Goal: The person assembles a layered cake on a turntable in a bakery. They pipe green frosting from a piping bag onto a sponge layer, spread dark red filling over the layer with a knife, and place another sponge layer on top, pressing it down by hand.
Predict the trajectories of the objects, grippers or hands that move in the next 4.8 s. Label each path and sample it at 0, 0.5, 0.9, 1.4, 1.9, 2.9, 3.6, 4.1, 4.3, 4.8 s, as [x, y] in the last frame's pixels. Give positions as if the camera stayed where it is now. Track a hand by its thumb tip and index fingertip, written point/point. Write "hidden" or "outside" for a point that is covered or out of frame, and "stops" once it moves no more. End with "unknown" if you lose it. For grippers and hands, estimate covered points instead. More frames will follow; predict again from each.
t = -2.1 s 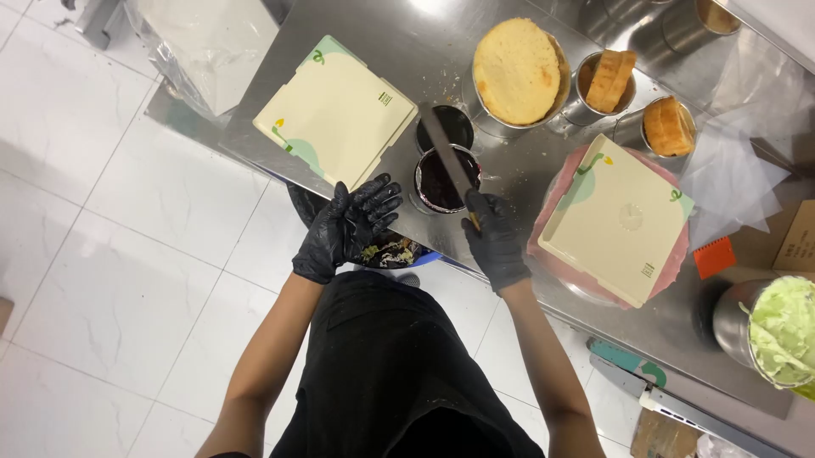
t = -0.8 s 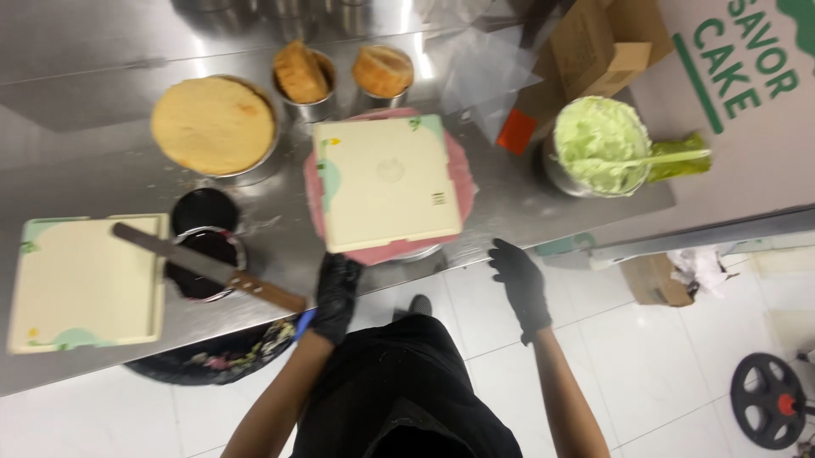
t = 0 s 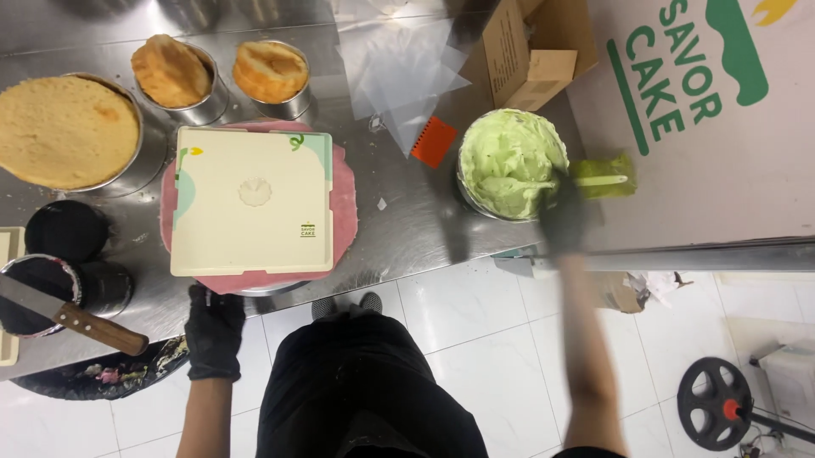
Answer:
square cream cake board: [252, 201] [258, 197] [251, 195] [248, 192] [233, 199] [241, 200] stops
turntable covered with pink cloth: [259, 209] [264, 205] [256, 204] [252, 201] [235, 208] [241, 211] [245, 207] stops
light green spatula: [573, 183] [558, 212] [538, 214] [344, 206] [317, 226] [308, 192] [276, 227] [269, 213] [285, 229] [458, 211]
left hand: [193, 287]/[207, 274] [231, 289]/[251, 276] [196, 288]/[220, 267] [209, 288]/[229, 287] [202, 272]/[200, 262] [164, 253]/[159, 236] [160, 250]/[147, 242] [210, 275]/[201, 260] [210, 275]/[200, 262] [191, 271]/[148, 265]
right hand: [539, 199]/[541, 179] [589, 229]/[592, 227] [558, 237]/[550, 235] [390, 266]/[384, 250] [351, 286]/[338, 273] [350, 226]/[330, 204] [320, 274]/[289, 253] [298, 280]/[273, 249] [328, 300]/[296, 263] [447, 282]/[438, 281]

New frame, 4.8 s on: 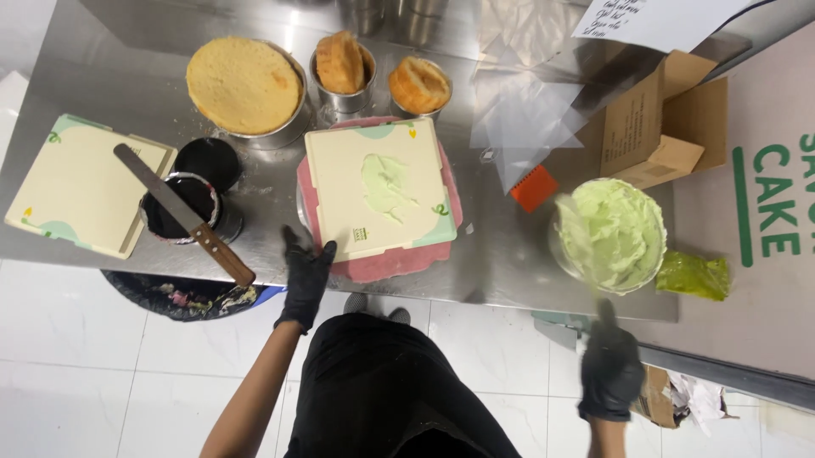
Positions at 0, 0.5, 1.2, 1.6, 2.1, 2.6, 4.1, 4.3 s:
square cream cake board: [379, 188] [397, 194] stops
light green spatula: [586, 257] [637, 258] [619, 286] stops
small round sponge layer: [419, 84] [419, 84] [443, 80] [464, 46] [421, 172] [406, 191] stops
left hand: [333, 246]/[295, 230] [397, 91]/[389, 53] [445, 64]/[462, 62] [460, 39]/[470, 19] [399, 171]/[397, 147] [388, 191]/[373, 168] [436, 221]/[438, 171] [437, 219]/[440, 173]
right hand: [596, 327]/[590, 324] [622, 273]/[652, 258] [549, 329]/[573, 319] [555, 258]/[563, 240] [448, 176]/[452, 149] [430, 188]/[434, 165] [452, 185]/[452, 165] [466, 205]/[472, 183]

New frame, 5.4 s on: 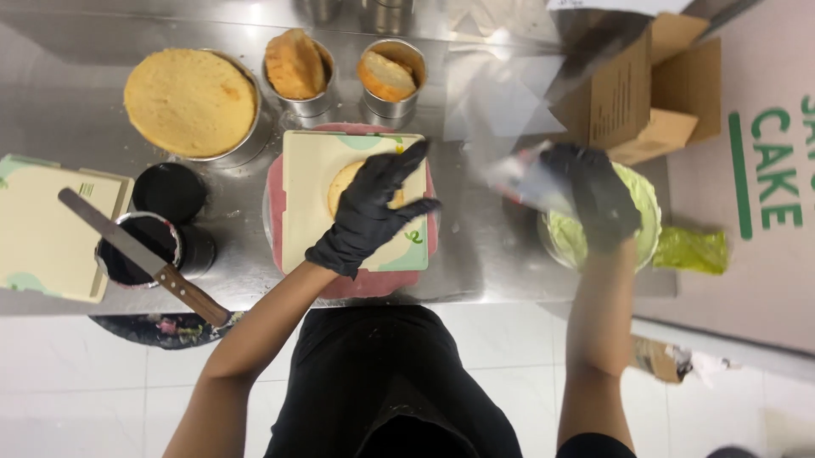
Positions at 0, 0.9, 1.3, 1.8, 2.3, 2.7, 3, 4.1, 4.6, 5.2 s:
clear plastic piping bag: [522, 176] [514, 349] [466, 367] outside outside outside outside outside outside outside
left hand: [437, 208]/[429, 149] [487, 341]/[496, 337] [385, 404]/[380, 370] outside outside outside outside outside outside outside
right hand: [564, 176]/[559, 152] [553, 360]/[555, 350] [476, 389]/[471, 377] outside outside outside outside outside outside outside

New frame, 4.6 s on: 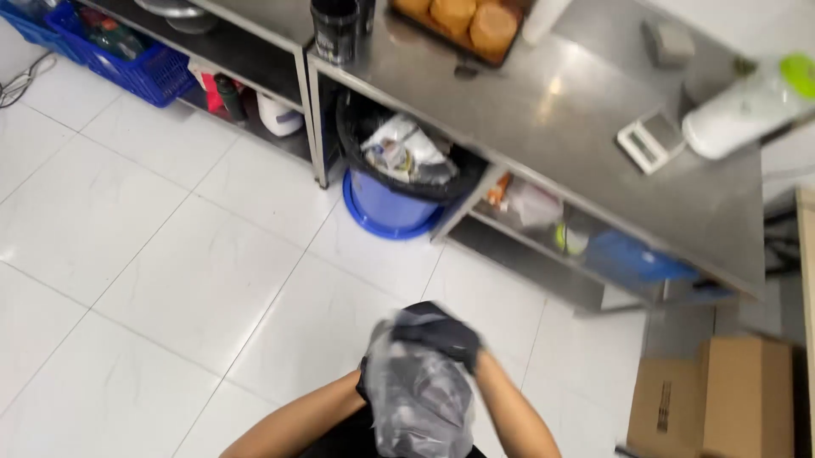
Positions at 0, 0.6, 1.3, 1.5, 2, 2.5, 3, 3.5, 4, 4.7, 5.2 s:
clear plastic piping bag: [418, 392] [329, 246] [336, 294] [326, 317] outside outside outside outside hidden hidden hidden
black-handled scissors: [474, 74] [474, 74] [474, 74] [432, 152] outside outside outside hidden hidden hidden hidden
left hand: [399, 339]/[416, 327] [318, 218]/[327, 210] [320, 281]/[310, 268] [311, 310]/[294, 294] outside outside outside outside unknown
right hand: [425, 328]/[411, 323] [453, 179]/[447, 173] [454, 192]/[465, 160] [440, 208]/[435, 183] [319, 310]/[292, 308] outside outside unknown

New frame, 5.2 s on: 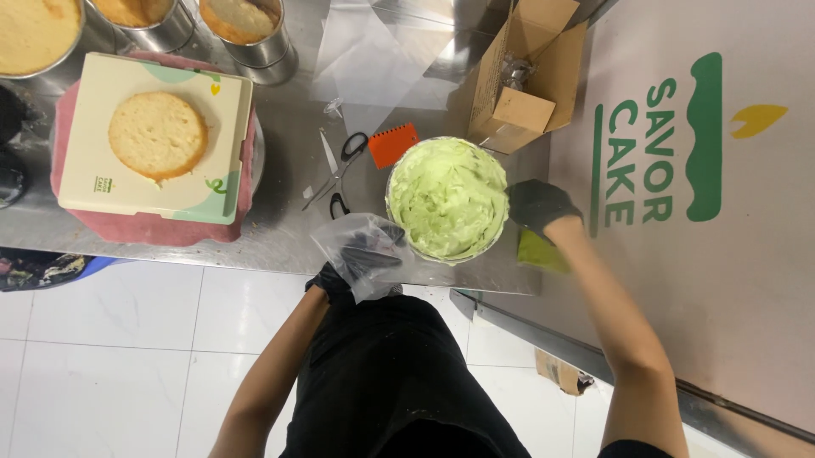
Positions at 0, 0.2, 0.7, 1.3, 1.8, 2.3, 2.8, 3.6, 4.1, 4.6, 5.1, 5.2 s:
light green spatula: [490, 198] [465, 221] [469, 217] [401, 267] [429, 304] [450, 229] [459, 230] [427, 294] [459, 241] [412, 258] [402, 293] [419, 300]
clear plastic piping bag: [362, 254] [364, 257] [350, 266] hidden hidden hidden hidden hidden hidden hidden [338, 233] [332, 234]
left hand: [365, 234]/[380, 233] [377, 234]/[387, 232] [376, 227]/[397, 217] unknown
right hand: [513, 202]/[512, 198] [479, 222]/[476, 219] [477, 276]/[476, 256] [460, 354]/[440, 313] [533, 368]/[503, 323] [468, 241]/[462, 237] [477, 266]/[455, 259] [517, 349]/[493, 318] [479, 255]/[472, 254] [449, 330]/[452, 294] [499, 368]/[466, 334] [525, 364]/[475, 315]

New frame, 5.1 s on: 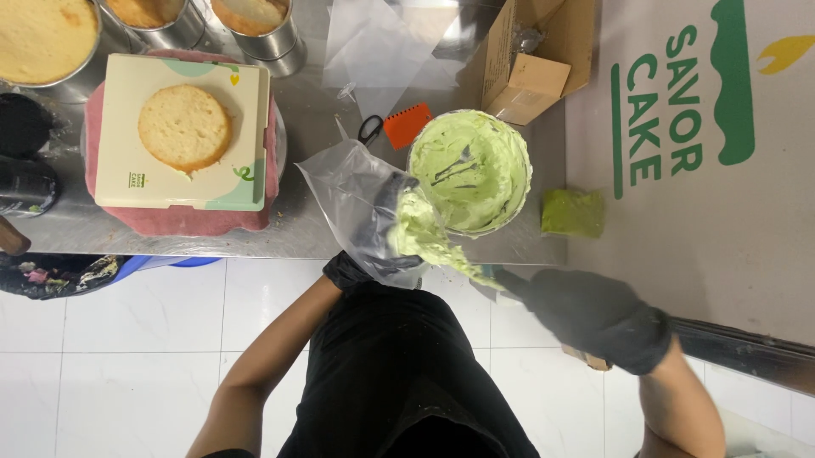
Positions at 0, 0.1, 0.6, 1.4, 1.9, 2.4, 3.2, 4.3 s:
light green spatula: [442, 249] [458, 255] [440, 254] [480, 219] [452, 248] [506, 207] [501, 258] hidden
clear plastic piping bag: [365, 211] [360, 212] [361, 209] [357, 226] [393, 203] [381, 203] [328, 310] [289, 371]
left hand: [350, 231]/[363, 212] [351, 233]/[363, 214] [352, 227]/[362, 206] [372, 220]/[375, 199] [399, 228]/[392, 191] [385, 247]/[370, 203] [340, 334]/[284, 307] outside/[278, 428]
right hand: [544, 315]/[509, 283] [570, 309]/[517, 265] [529, 301]/[495, 271] [509, 232]/[501, 241] [520, 313]/[497, 279] [554, 235]/[552, 223] [387, 249]/[371, 240] [331, 287]/[322, 287]

